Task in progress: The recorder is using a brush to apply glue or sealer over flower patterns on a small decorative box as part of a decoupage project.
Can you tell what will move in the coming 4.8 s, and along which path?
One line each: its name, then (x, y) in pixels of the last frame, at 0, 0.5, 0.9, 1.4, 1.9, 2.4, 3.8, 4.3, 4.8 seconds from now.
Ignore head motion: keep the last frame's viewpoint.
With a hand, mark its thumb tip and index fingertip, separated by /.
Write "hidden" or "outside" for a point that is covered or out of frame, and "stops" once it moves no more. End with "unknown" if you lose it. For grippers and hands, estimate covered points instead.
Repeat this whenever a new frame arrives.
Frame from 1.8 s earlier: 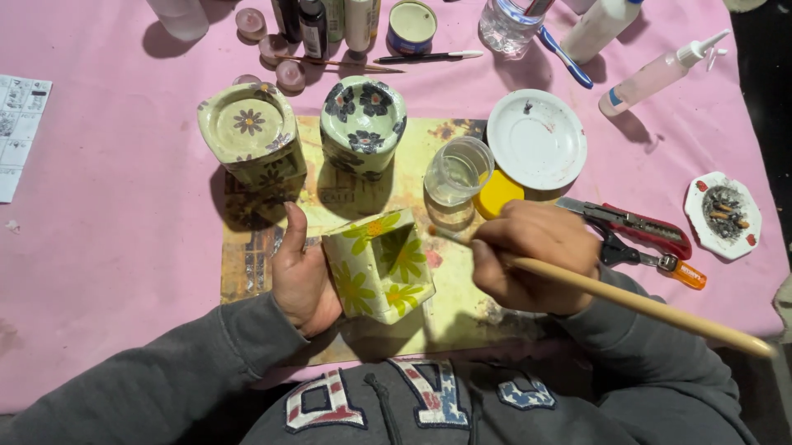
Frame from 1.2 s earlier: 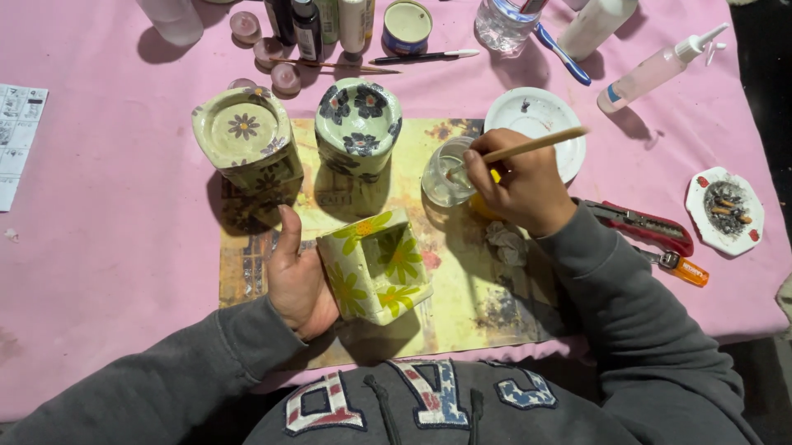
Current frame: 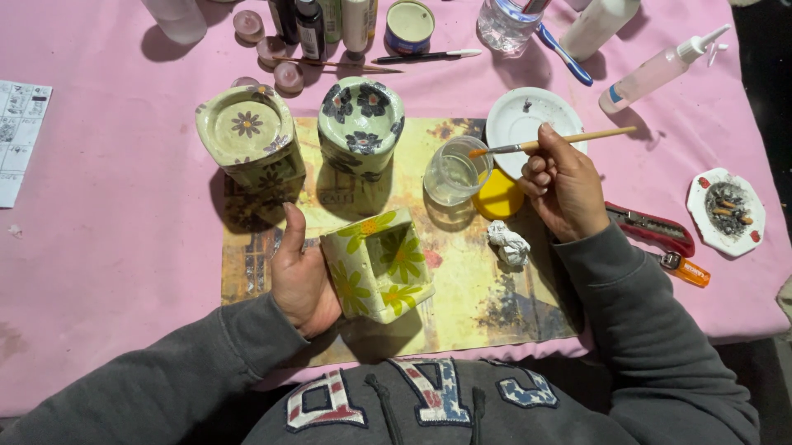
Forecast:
long wooden paintbrush with orange bristles: (553, 141) (559, 142) (560, 249) (487, 237) (453, 269) (488, 255) (487, 253) (436, 272) (460, 263)
left hand: (288, 207)/(380, 216) (289, 206)/(374, 207) (288, 203)/(376, 205) (289, 205)/(379, 210) (284, 204)/(376, 208) (284, 206)/(379, 216) (279, 205)/(369, 204) (283, 204)/(360, 198) (283, 207)/(372, 214)
right hand: (549, 128)/(537, 148) (543, 140)/(531, 134) (472, 259)/(469, 252) (428, 252)/(434, 249) (405, 265)/(410, 254) (429, 256)/(436, 249) (422, 271)/(432, 267) (400, 285)/(412, 274) (417, 284)/(431, 272)

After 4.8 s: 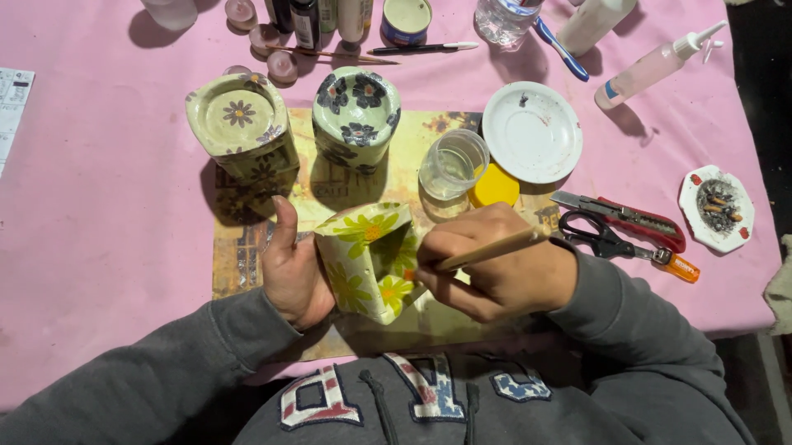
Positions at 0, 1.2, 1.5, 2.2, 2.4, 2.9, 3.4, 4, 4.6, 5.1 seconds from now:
long wooden paintbrush with orange bristles: (464, 258) (547, 234) (468, 265) (489, 273) (524, 246) (540, 256) (549, 248) (539, 279) (483, 286) (490, 275)
left hand: (280, 199)/(371, 208) (277, 199)/(370, 200) (276, 195)/(364, 190) (275, 196)/(363, 189) (274, 196)/(370, 202) (275, 196)/(367, 198) (275, 197)/(363, 191) (269, 193)/(372, 197) (273, 198)/(323, 177) (261, 188)/(386, 195)
right hand: (420, 280)/(434, 268) (467, 255)/(475, 256) (413, 268)/(423, 262) (421, 274)/(430, 270) (444, 242)/(454, 243) (448, 247)/(456, 248) (454, 231)/(463, 232) (442, 289)/(440, 270) (408, 297)/(402, 290) (421, 294)/(409, 290)

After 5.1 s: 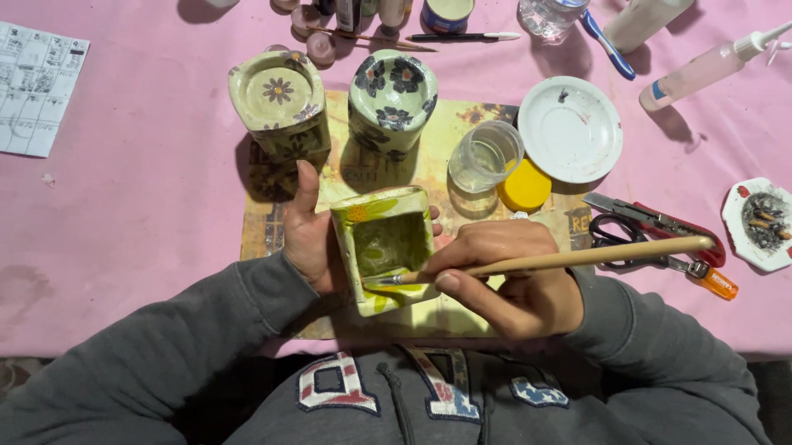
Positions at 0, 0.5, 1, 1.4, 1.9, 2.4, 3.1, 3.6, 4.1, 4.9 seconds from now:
square box with yellow-green flowers: (385, 248) (383, 249) (382, 250) (383, 251) (381, 254) (382, 254) (369, 249) (373, 256) (376, 247) (377, 243)
long wooden paintbrush with orange bristles: (520, 263) (501, 269) (503, 252) (513, 248) (541, 251) (517, 248) (641, 112) (539, 110) (621, 95) (617, 125)
left hand: (296, 163)/(416, 179) (294, 162)/(417, 182) (295, 164)/(416, 183) (295, 163)/(416, 186) (296, 168)/(409, 179) (295, 165)/(411, 184) (293, 163)/(417, 194) stops
right hand: (446, 277)/(435, 272) (436, 276)/(424, 271) (442, 265)/(432, 261) (453, 262)/(440, 256) (486, 255)/(465, 254) (459, 250)/(445, 251) (655, 76)/(643, 104) (500, 113)/(513, 127) (564, 85)/(561, 103) (596, 119)/(590, 132)

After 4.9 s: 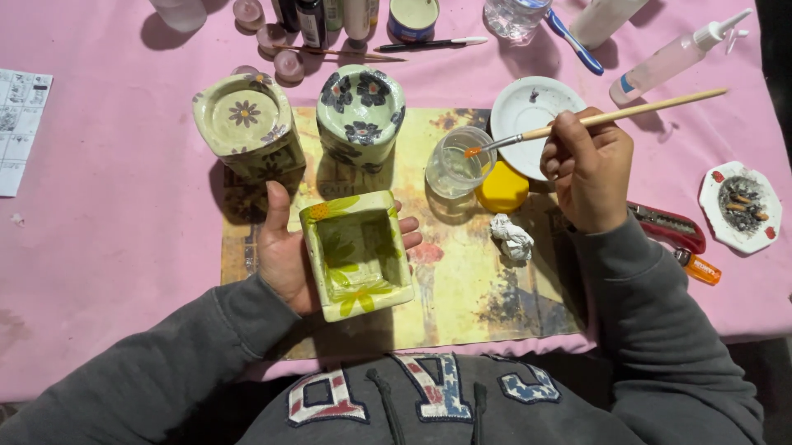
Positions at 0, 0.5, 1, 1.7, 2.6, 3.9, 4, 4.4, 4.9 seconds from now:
square box with yellow-green flowers: (356, 255) (357, 255) (360, 256) (366, 267) (368, 266) (365, 264) stops
long wooden paintbrush with orange bristles: (585, 122) (553, 133) (576, 131) (491, 272) (474, 265) (462, 287) (491, 292) (520, 291) (463, 272)
right hand: (564, 118)/(561, 131) (556, 121)/(545, 129) (573, 121)/(575, 142) (404, 274)/(406, 258) (401, 266)/(398, 253) (397, 288)/(397, 280) (406, 304)/(405, 285) (435, 297)/(432, 283) (394, 286)/(391, 279)

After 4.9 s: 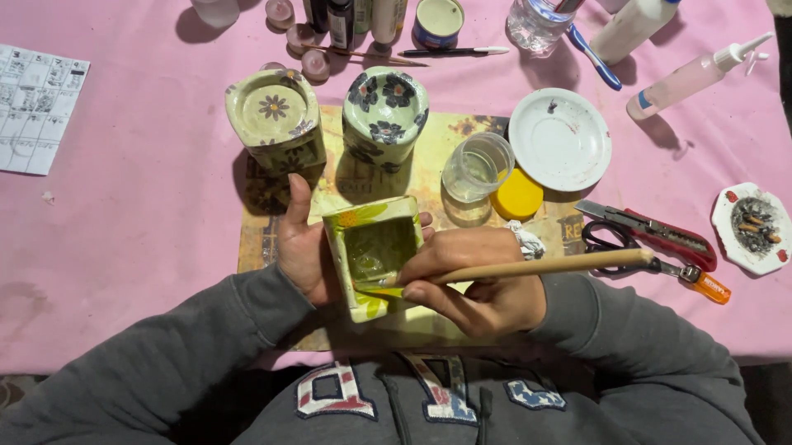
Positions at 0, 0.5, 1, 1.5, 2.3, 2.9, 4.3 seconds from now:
long wooden paintbrush with orange bristles: (483, 272) (496, 231) (509, 221) (497, 272) (500, 268) (637, 156) (585, 140)
left hand: (287, 175)/(408, 192) (287, 172)/(383, 166) (286, 174)/(368, 161) (295, 178)/(352, 160) (294, 175)/(367, 162) (288, 178)/(372, 172) (292, 178)/(372, 169)
right hand: (412, 283)/(409, 276) (432, 272)/(423, 270) (461, 247)/(445, 251) (423, 293)/(419, 282) (434, 289)/(428, 279) (627, 144)/(623, 151) (580, 125)/(568, 148)

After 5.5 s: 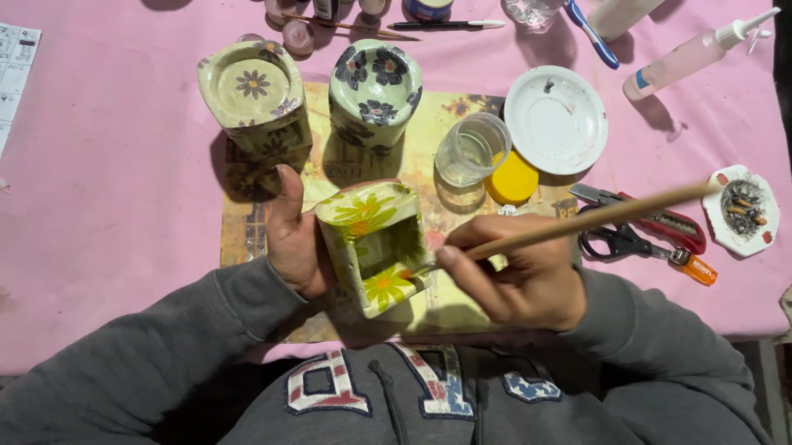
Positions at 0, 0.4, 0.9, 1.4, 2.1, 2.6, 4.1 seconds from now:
long wooden paintbrush with orange bristles: (535, 236) (523, 224) (527, 208) (501, 227) (477, 229) (488, 227) (503, 223)
left hand: (285, 174)/(341, 160) (286, 170)/(368, 168) (286, 170)/(381, 184) (286, 173)/(347, 161) (286, 170)/(360, 171) (283, 168)/(367, 170) (279, 163)/(350, 150)
right hand: (444, 253)/(449, 258) (444, 248)/(453, 260) (447, 238)/(443, 241) (425, 248)/(424, 249) (403, 264)/(401, 259) (411, 257)/(408, 252) (433, 253)/(428, 254)

